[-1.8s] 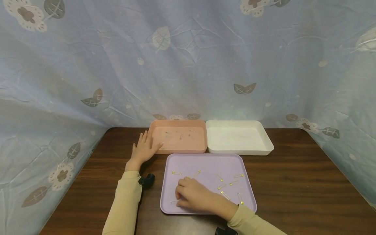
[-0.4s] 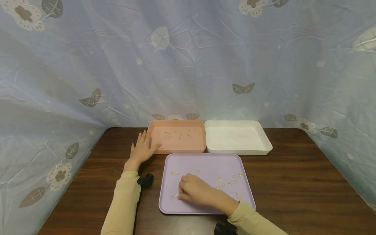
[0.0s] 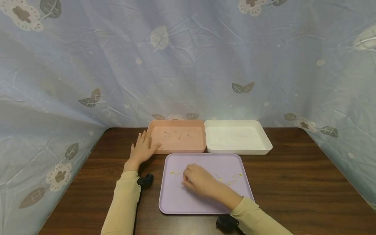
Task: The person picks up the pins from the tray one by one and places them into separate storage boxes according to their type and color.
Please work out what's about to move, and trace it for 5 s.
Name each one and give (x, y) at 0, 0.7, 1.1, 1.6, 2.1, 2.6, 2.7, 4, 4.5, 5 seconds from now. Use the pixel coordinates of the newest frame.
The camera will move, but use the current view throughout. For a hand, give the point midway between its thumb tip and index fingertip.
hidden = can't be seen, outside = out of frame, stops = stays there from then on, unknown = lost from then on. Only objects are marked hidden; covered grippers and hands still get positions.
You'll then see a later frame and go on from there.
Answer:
silver safety pin: (180, 185) (189, 161) (192, 150) (195, 138) hidden hidden hidden (198, 140) stops
right hand: (184, 182) (191, 159) (194, 148) (196, 137) (196, 131) (196, 129) (196, 129) (213, 127) (231, 127) (246, 132)

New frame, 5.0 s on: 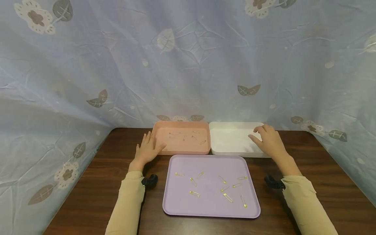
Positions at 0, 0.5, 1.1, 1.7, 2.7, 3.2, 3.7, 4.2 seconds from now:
right hand: (251, 135) (258, 138) (259, 141) unknown

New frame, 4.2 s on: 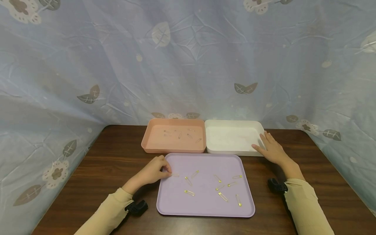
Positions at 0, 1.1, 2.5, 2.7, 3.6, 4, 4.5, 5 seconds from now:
gold safety pin: (175, 175) (180, 165) (212, 134) (216, 131) hidden hidden hidden (225, 129)
left hand: (170, 174) (176, 162) (209, 132) (212, 129) (227, 120) (225, 118) (225, 118) unknown

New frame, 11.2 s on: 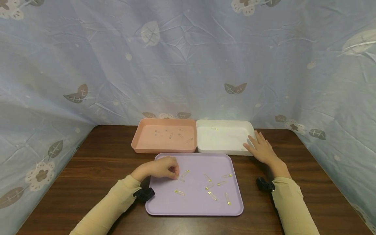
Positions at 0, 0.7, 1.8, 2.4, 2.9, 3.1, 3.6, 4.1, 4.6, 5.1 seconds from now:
gold safety pin: (181, 180) (187, 170) (207, 136) (210, 124) (207, 124) (207, 124) (207, 125) (206, 129) stops
left hand: (175, 177) (183, 166) (204, 135) (208, 122) (206, 119) (206, 119) (205, 119) (205, 120) (202, 119) (196, 124)

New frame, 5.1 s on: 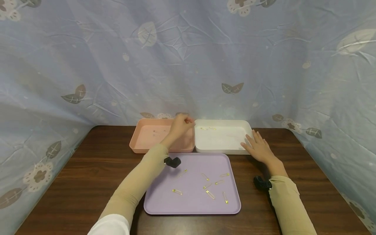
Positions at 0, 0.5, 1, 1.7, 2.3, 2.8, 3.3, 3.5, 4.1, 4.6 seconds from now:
gold safety pin: (177, 191) (177, 191) (177, 191) (177, 191) (177, 191) (178, 193) (179, 193) (178, 193) (179, 184) (185, 172)
left hand: (193, 123) (188, 134) (183, 148) (181, 169) (176, 186) (173, 190) (172, 191) (172, 191) (173, 183) (180, 171)

